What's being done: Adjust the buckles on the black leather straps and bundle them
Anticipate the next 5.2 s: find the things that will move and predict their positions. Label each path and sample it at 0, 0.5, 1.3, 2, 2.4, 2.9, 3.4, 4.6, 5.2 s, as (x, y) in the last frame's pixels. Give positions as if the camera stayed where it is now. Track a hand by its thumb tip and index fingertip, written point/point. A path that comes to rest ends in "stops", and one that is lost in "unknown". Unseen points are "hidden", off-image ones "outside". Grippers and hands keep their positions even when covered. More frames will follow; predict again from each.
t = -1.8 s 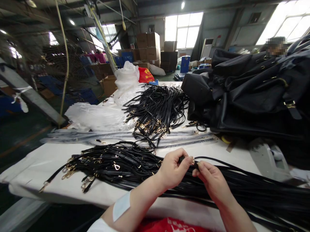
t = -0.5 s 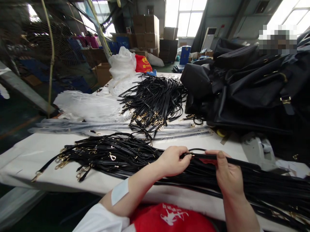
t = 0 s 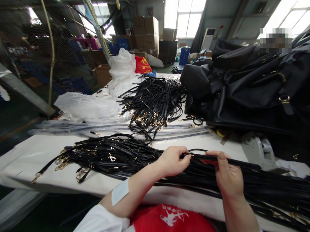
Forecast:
black leather strap with gold buckle: (200, 157) (194, 159) (193, 161) (193, 163) (195, 163) (195, 164) (196, 159) (195, 161) (198, 161)
left hand: (190, 156)/(187, 163) (190, 159)/(186, 163) (197, 167)/(192, 162) (201, 169)/(196, 163) (202, 169)/(197, 163) (204, 171)/(199, 165) (201, 165)/(197, 159) (197, 165)/(190, 164) (199, 167)/(196, 175)
right hand: (219, 154)/(207, 153) (203, 158)/(199, 157) (199, 157)/(198, 166) (199, 160)/(197, 168) (202, 161)/(200, 168) (201, 162)/(197, 168) (203, 160)/(201, 164) (195, 165)/(191, 158) (191, 166)/(189, 167)

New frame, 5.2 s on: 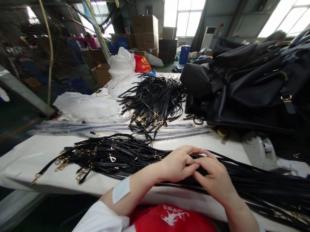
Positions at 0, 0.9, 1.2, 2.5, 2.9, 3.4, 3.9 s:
black leather strap with gold buckle: (199, 161) (193, 159) (191, 165) (194, 161) (196, 159) (199, 166) (198, 162)
left hand: (200, 167)/(197, 175) (188, 172)/(191, 160) (185, 167)/(185, 166) (194, 166)/(191, 161) (198, 168)/(196, 162) (200, 174)/(197, 164) (202, 172)/(200, 163)
right hand: (192, 167)/(190, 167) (206, 162)/(203, 158) (197, 169)/(187, 163) (197, 161)/(202, 175) (199, 161)/(202, 173) (201, 164)/(209, 178) (199, 164)/(207, 177)

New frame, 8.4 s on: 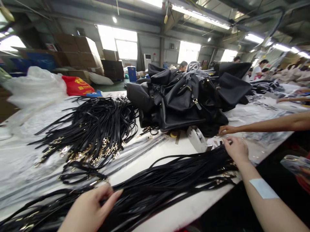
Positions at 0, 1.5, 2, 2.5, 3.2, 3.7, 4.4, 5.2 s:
black leather strap with gold buckle: hidden hidden hidden (57, 163) (121, 179) (119, 184) (136, 186) (139, 181)
long black leather strap: hidden hidden hidden (147, 177) (137, 176) (135, 179) (158, 173) (160, 167)
left hand: (121, 189)/(108, 205) (133, 187)/(130, 192) unknown

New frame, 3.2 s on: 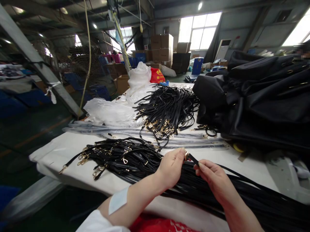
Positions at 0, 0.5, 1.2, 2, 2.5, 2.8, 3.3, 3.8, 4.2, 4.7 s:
black leather strap with gold buckle: (186, 155) (184, 158) (194, 168) (195, 166) (197, 167) (197, 167) (199, 169) stops
long black leather strap: (196, 162) (196, 163) (222, 174) (224, 170) (223, 171) (221, 172) (221, 174) (210, 171) (209, 172) (206, 171)
left hand: (184, 149)/(186, 163) (194, 154)/(188, 162) (202, 176)/(197, 177) (196, 167)/(192, 174) (197, 168)/(193, 173) (198, 168)/(194, 173) (206, 177)/(202, 170) (208, 175)/(206, 169) (208, 177)/(206, 170) (206, 174)/(206, 170)
right hand: (198, 164)/(195, 170) (197, 164)/(196, 171) (241, 167)/(221, 160) (227, 166)/(217, 165) (214, 169)/(212, 168) (207, 171)/(208, 170) (235, 172)/(225, 157) (214, 170)/(215, 184) (212, 171)/(214, 185) (209, 172)/(211, 185)

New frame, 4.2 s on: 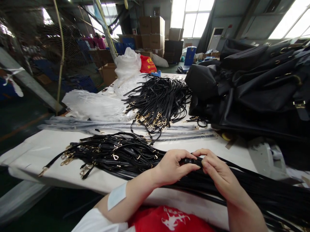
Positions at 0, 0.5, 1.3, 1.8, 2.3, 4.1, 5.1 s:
black leather strap with gold buckle: (193, 162) (191, 160) (191, 159) (192, 156) (195, 155) (193, 163) (195, 167)
long black leather strap: (200, 163) (198, 162) (196, 161) (197, 158) (199, 156) (201, 162) (203, 173)
left hand: (199, 168)/(198, 161) (197, 165)/(198, 161) (195, 161)/(195, 158) (192, 160)/(189, 156) unknown
right hand: (204, 162)/(205, 175) (201, 163)/(202, 175) (200, 159)/(200, 167) (206, 159)/(204, 166) (203, 157)/(202, 162) unknown

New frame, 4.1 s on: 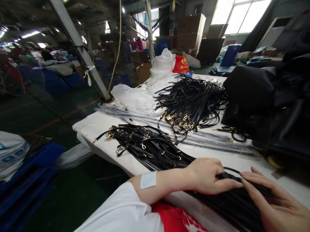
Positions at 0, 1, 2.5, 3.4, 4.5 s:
black leather strap with gold buckle: (228, 177) (232, 182) (221, 172) (228, 177) (229, 177)
long black leather strap: (240, 180) (242, 193) (231, 180) (237, 186) (238, 184)
left hand: (242, 193)/(216, 183) (237, 193)/(222, 193) (224, 180)/(222, 177) (233, 187)/(231, 177) (241, 191)/(234, 179)

